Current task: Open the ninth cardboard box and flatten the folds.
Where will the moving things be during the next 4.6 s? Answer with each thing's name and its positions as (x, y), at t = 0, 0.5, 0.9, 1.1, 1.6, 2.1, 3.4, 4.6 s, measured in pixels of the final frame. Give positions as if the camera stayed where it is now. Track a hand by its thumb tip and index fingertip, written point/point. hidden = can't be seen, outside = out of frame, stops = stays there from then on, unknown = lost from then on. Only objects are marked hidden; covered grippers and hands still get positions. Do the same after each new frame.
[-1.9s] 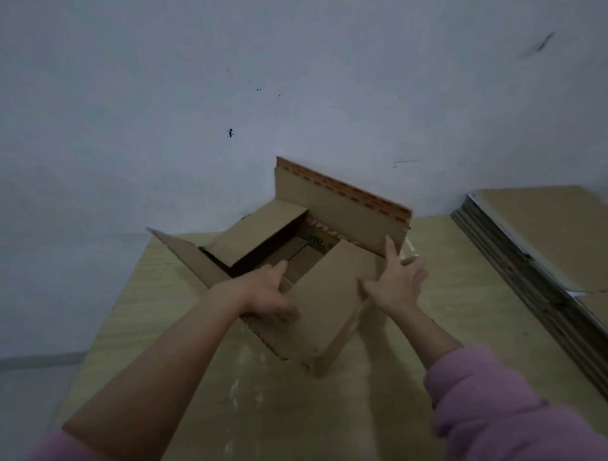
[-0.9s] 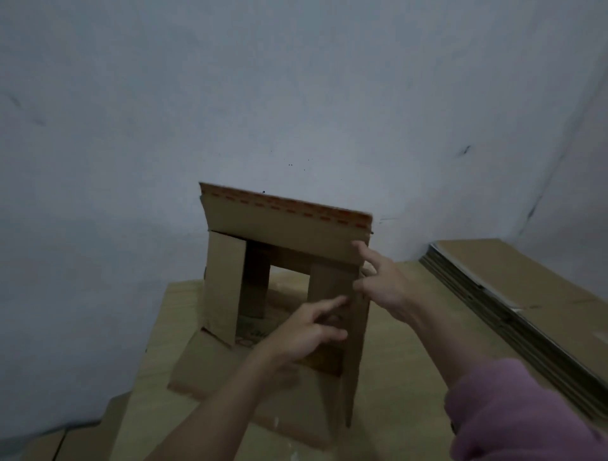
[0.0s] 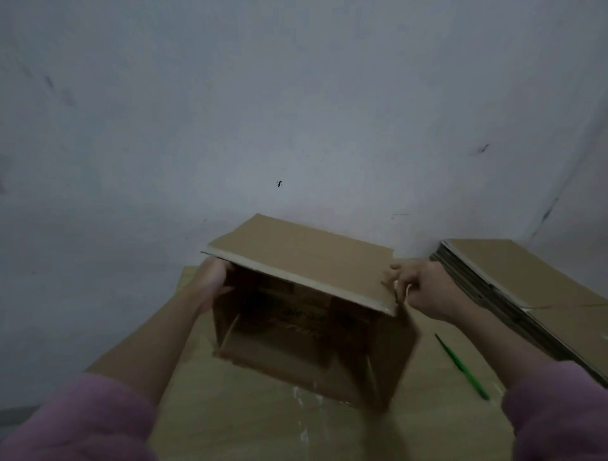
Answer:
cardboard box with red-striped flap: (309, 304) (290, 301) (285, 314) (285, 314) (277, 303) (270, 288) (325, 310) (335, 316)
left hand: (230, 267)/(243, 261) (240, 270)/(231, 250) (332, 291)/(316, 266) (322, 280)/(307, 264) (327, 302)/(325, 273) (297, 289)/(290, 255) (336, 266)/(317, 286) (329, 289)/(303, 280)
right hand: (418, 296)/(397, 307) (333, 317)/(344, 273) (345, 287)/(364, 272) (339, 286)/(359, 292) (317, 287)/(320, 302) (325, 252)/(333, 247) (351, 316)/(366, 289) (378, 277)/(365, 261)

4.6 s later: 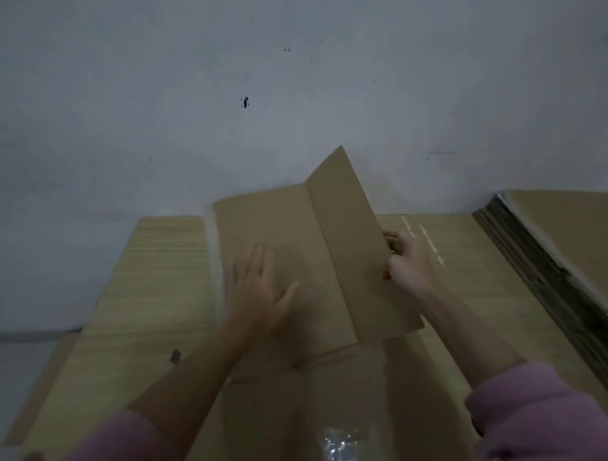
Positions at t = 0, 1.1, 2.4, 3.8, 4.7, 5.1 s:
cardboard box with red-striped flap: (309, 314) (297, 301) (290, 410) (569, 380) outside outside
left hand: (301, 278)/(275, 252) (283, 254)/(269, 231) (246, 394)/(235, 343) (421, 275)/(421, 248) outside/(588, 271) outside/(560, 272)
right hand: (383, 261)/(367, 234) (306, 250)/(318, 230) (333, 394)/(363, 354) outside outside outside

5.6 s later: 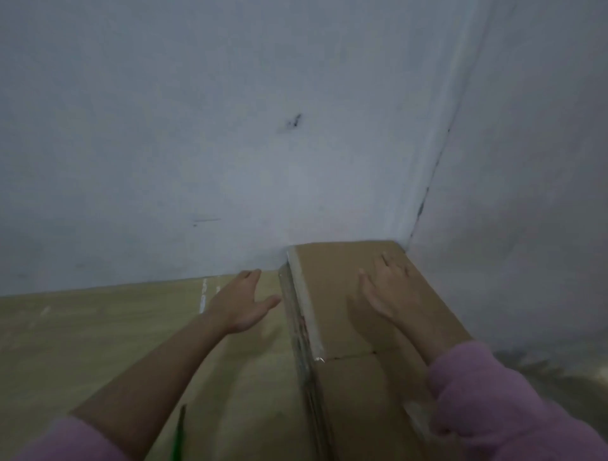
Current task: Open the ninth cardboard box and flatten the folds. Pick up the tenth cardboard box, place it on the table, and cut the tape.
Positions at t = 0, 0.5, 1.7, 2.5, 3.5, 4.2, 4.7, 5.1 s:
left hand: (280, 289)/(259, 262) outside outside outside outside outside outside outside
right hand: (362, 269)/(377, 259) (122, 198)/(149, 175) outside outside outside outside unknown

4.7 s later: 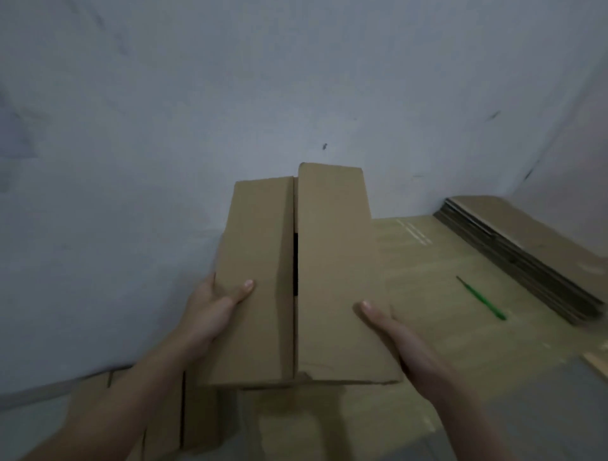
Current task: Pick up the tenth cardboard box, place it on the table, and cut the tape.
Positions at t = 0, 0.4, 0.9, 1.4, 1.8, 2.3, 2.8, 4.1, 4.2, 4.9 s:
cardboard box with taped seam: (296, 280) (375, 291) (397, 220) (405, 240) (417, 240) (417, 268) (397, 273) stops
green utility knife: (483, 298) (483, 298) (483, 298) (483, 298) (473, 276) (450, 230) (371, 226) (358, 232) (358, 232) (368, 236)
left hand: (252, 280)/(244, 275) (336, 288)/(325, 280) (378, 199)/(381, 191) (425, 247)/(395, 235) (442, 257)/(399, 237) (389, 244)/(384, 245) (345, 237)/(334, 234) stops
right hand: (356, 307)/(358, 297) (416, 304)/(402, 312) (419, 234)/(427, 193) (453, 275)/(453, 252) (472, 286)/(470, 281) (435, 228)/(435, 225) (368, 229)/(354, 221) (358, 237)/(353, 239) (359, 238)/(354, 239) (368, 237)/(358, 239)

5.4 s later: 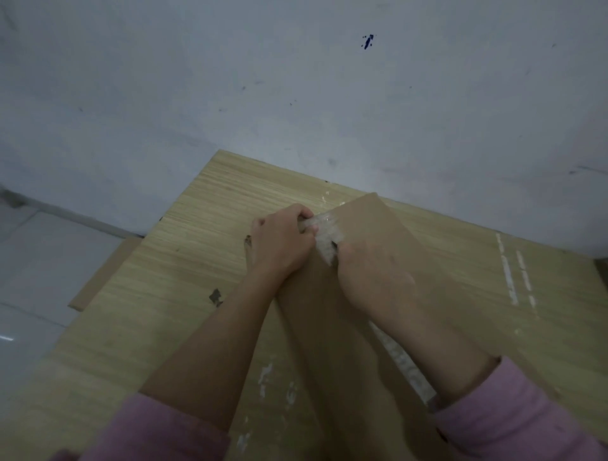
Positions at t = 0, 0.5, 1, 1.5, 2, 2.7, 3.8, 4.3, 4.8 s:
cardboard box with taped seam: (366, 318) (368, 310) (365, 287) (368, 296) (377, 302) (387, 295) (391, 291) (390, 291) (394, 287)
green utility knife: (335, 247) (352, 265) (393, 298) (406, 312) (485, 411) (496, 395) hidden hidden (519, 415)
left hand: (311, 221)/(310, 211) (310, 212)/(309, 203) (314, 195)/(309, 172) (390, 337)/(369, 299) (401, 339)/(376, 283) (465, 377)/(420, 321) (467, 380)/(427, 300) (467, 373)/(440, 306) (472, 374)/(444, 324)
right hand: (344, 248)/(338, 248) (369, 275)/(354, 261) (408, 315)/(383, 277) (405, 312)/(391, 305) (497, 409)/(449, 354) (486, 407)/(466, 352) (481, 379)/(467, 324) (488, 382)/(475, 335) (504, 400)/(485, 369)

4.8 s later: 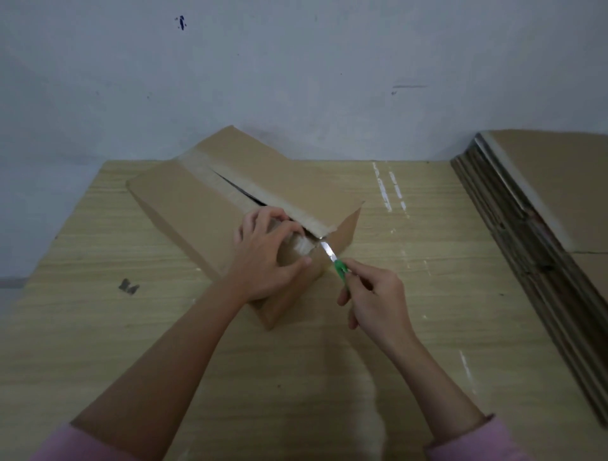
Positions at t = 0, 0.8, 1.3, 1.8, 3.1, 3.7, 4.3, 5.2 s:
cardboard box with taped seam: (245, 215) (246, 215) (246, 216) (246, 215) (247, 216) (247, 217) (250, 225) (198, 264)
green utility knife: (341, 270) (350, 282) (347, 288) (343, 285) (347, 300) (330, 307) (377, 310) (312, 252)
left hand: (314, 257)/(303, 234) (299, 240)/(305, 232) (300, 240)/(304, 231) (299, 240)/(305, 233) (301, 236)/(305, 233) (301, 239)/(306, 235) (302, 275)/(289, 255) (214, 199)/(184, 183)
right hand: (351, 271)/(335, 255) (340, 264)/(321, 256) (332, 273)/(315, 261) (327, 267)/(313, 269) (333, 280)/(315, 278) (312, 288)/(299, 292) (358, 296)/(333, 271) (267, 260)/(289, 243)

